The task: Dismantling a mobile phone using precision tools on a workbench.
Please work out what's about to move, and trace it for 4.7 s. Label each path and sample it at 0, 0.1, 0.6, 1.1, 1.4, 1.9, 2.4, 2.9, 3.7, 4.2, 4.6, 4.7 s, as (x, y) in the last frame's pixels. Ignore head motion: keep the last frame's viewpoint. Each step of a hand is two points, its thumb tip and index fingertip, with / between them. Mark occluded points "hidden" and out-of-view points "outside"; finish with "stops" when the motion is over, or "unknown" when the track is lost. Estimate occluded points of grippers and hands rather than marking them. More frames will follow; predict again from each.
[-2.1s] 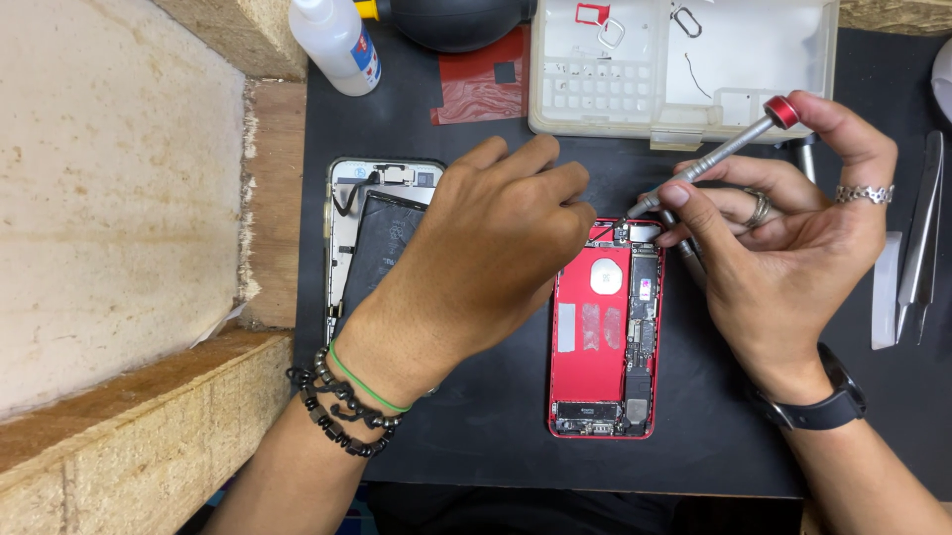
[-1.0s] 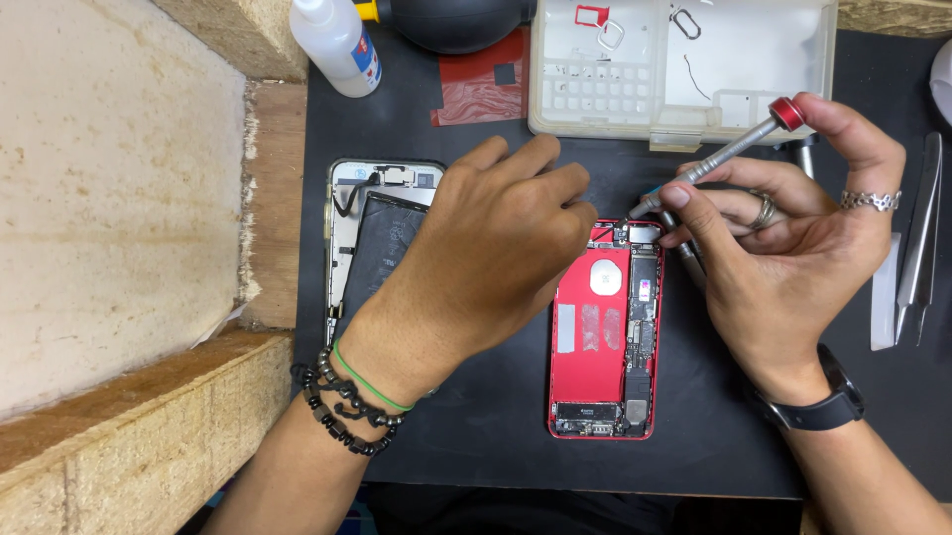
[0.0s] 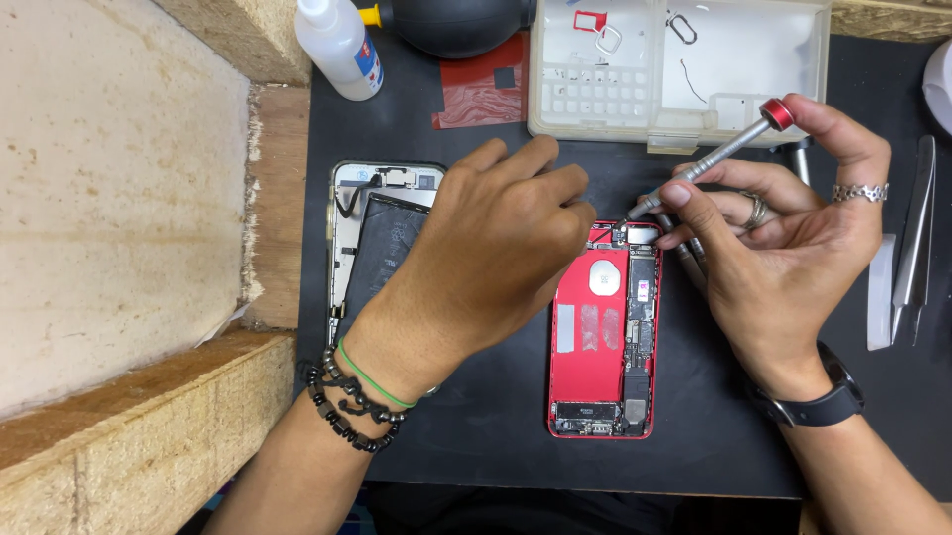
red-capped precision screwdriver: (708, 160) (710, 160) (709, 160) (706, 159) (706, 158) (745, 156) (742, 158) (738, 158) (736, 157) (742, 157) (772, 185) (754, 195)
left hand: (544, 221)/(539, 257) (544, 221)/(539, 257) (548, 221)/(543, 255) (543, 221)/(541, 255) (548, 221)/(542, 255) (555, 236)/(557, 269) (565, 214)/(565, 270) (587, 219)/(582, 260) (595, 214)/(587, 256) (574, 208)/(577, 243) (530, 253)/(557, 248) (540, 221)/(558, 245)
right hand: (671, 183)/(791, 121) (671, 181)/(799, 120) (670, 183)/(797, 121) (669, 183)/(791, 112) (673, 184)/(793, 113) (724, 165)/(864, 114) (719, 165)/(858, 116) (716, 166)/(853, 115) (711, 165)/(847, 117) (718, 165)/(857, 114) (724, 181)/(915, 139) (705, 195)/(889, 151)

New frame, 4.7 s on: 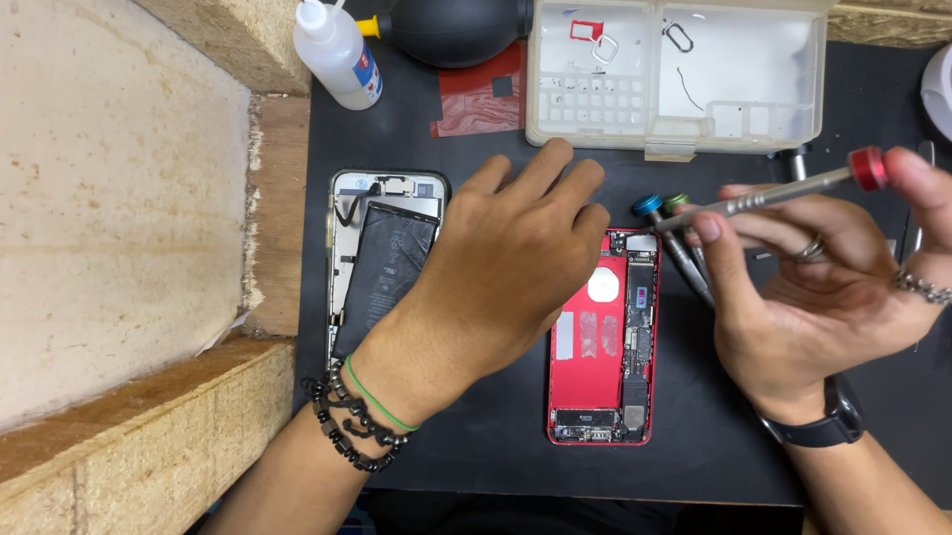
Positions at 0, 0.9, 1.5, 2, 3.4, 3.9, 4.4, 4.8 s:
red-capped precision screwdriver: (759, 199) (712, 229) (709, 228) (691, 240) (750, 236) (734, 231) (778, 197) (776, 244)
left hand: (541, 224)/(560, 249) (544, 246)/(549, 251) (539, 243)/(539, 258) (527, 240)/(538, 254) (540, 234)/(546, 246) (535, 254)/(531, 247) (551, 247)/(537, 255) (547, 254)/(529, 259)
right hand: (708, 198)/(896, 155) (662, 234)/(827, 214) (663, 229)/(824, 216) (646, 242)/(802, 244) (773, 268)/(727, 165) (745, 269)/(713, 160) (779, 220)/(802, 112) (735, 244)/(908, 217)

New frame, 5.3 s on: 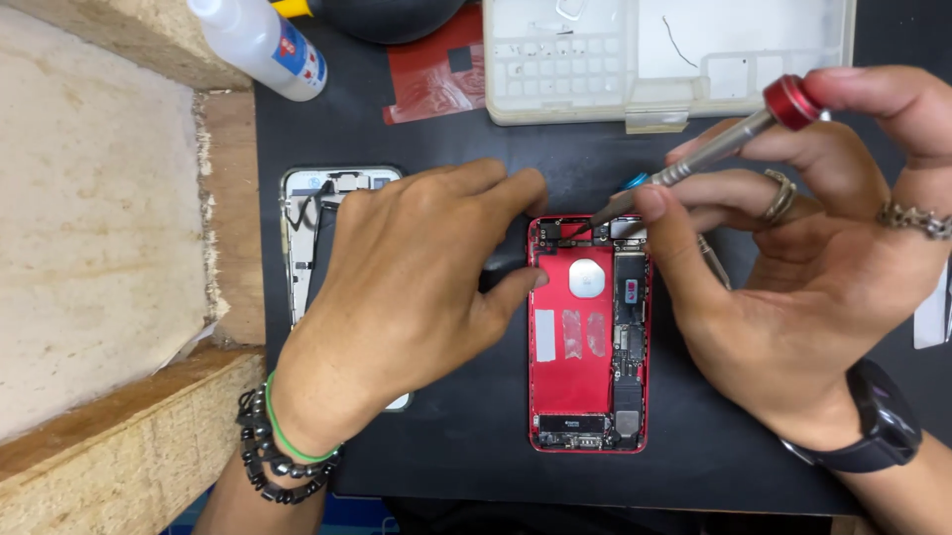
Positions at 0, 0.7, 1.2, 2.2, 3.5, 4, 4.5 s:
red-capped precision screwdriver: (699, 156) (690, 217) (685, 221) (703, 204) (789, 160) (767, 208) (716, 244)
left hand: (537, 277)/(521, 222) (526, 234)/(505, 234) (496, 222)/(482, 250) (486, 228)/(489, 248) (522, 236)/(496, 229) (528, 253)/(508, 232) (532, 242)/(501, 236)
right hand: (645, 168)/(827, 88) (636, 213)/(804, 189) (635, 218)/(776, 193) (657, 207)/(774, 169) (750, 154)/(921, 94) (781, 246)/(759, 143) (729, 266)/(721, 159)

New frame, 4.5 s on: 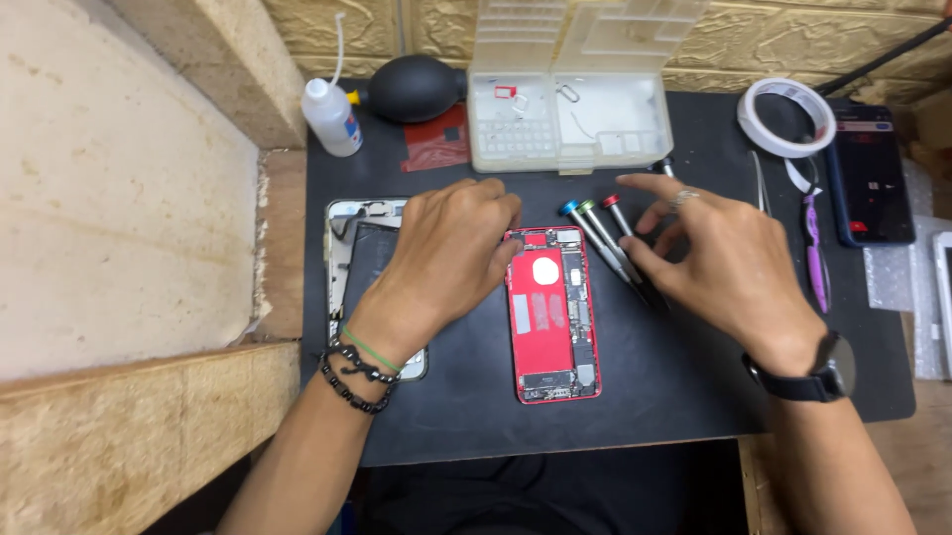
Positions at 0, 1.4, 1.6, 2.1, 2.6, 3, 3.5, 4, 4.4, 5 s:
black-capped precision screwdriver: (668, 169) (666, 207) (641, 188) (641, 188) (624, 204) (612, 214) (632, 220) stops
left hand: (513, 244)/(493, 238) (510, 250)/(501, 236) (513, 251)/(498, 237) (504, 246)/(490, 244) (496, 240)/(486, 244) (493, 244)/(486, 246) (499, 246)/(488, 248) (501, 253)/(489, 249) (498, 249)/(486, 249) (493, 245)/(484, 249)
right hand: (637, 247)/(621, 183) (683, 237)/(681, 216) (685, 227)/(693, 195) (628, 249)/(619, 194) (603, 232)/(585, 191) (604, 236)/(589, 188) (631, 247)/(631, 202) (616, 241)/(612, 189) (607, 244)/(596, 202) (635, 243)/(635, 187)

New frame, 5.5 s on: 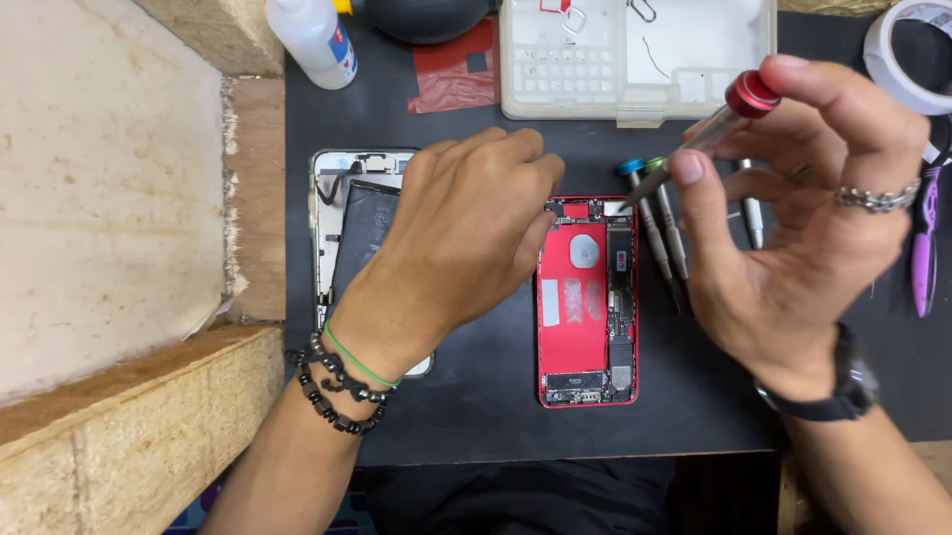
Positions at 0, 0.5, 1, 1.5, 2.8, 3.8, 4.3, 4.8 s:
red-capped precision screwdriver: (692, 149) (677, 168) (674, 175) (669, 175) (677, 173) (671, 180) (694, 173) (695, 180)
left hand: (540, 216)/(521, 212) (516, 213)/(508, 210) (515, 208)/(510, 207) (550, 222)/(515, 212) (547, 208)/(511, 230) (540, 217)/(514, 196) (528, 209)/(510, 198) (523, 176)/(508, 194)
right hand: (688, 142)/(790, 75) (673, 173)/(759, 133) (675, 178)/(770, 153) (671, 178)/(766, 154) (670, 172)/(770, 155) (663, 179)/(762, 155) (676, 160)/(759, 136) (669, 160)/(716, 198)

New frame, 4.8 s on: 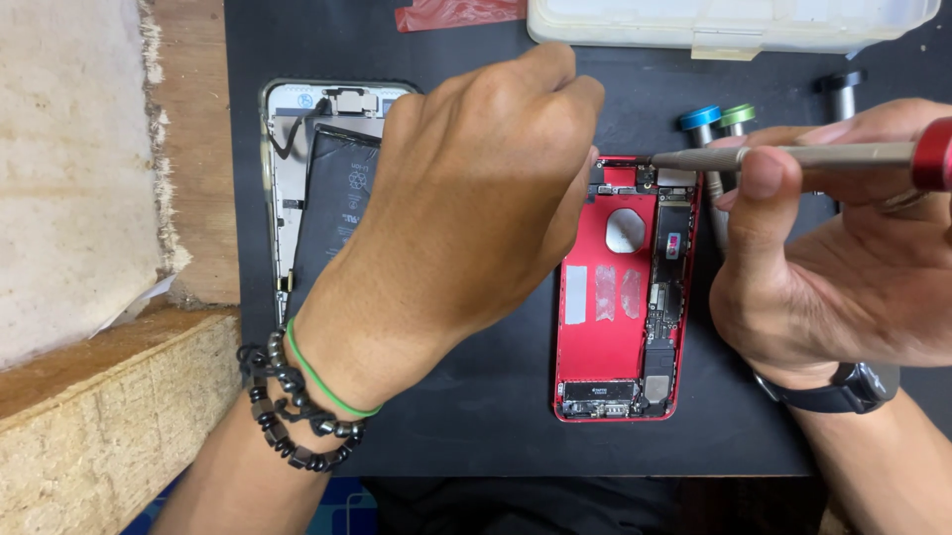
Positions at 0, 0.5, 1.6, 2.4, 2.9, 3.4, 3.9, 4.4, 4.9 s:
red-capped precision screwdriver: (803, 158) (835, 119) (828, 115) (709, 195) (716, 205) (712, 205) (691, 227) (666, 261) (713, 246)
red opened phone housing: (623, 288) (623, 288) (657, 306) (648, 323) stops
left hand: (559, 139)/(537, 164) (610, 438)/(615, 90) (636, 488)/(610, 123) (614, 489)/(595, 142) (614, 503)/(582, 139) (616, 499)/(587, 135) (613, 501)/(584, 131) (613, 499)/(576, 124) (620, 503)/(588, 121)
right hand: (772, 127)/(829, 185) (841, 93)/(935, 72) (798, 103)/outside (670, 200)/(807, 193) (679, 194)/(853, 219) (676, 207)/(828, 209) (646, 215)/(708, 252) (715, 332)/(686, 246) (676, 245)/(836, 305)

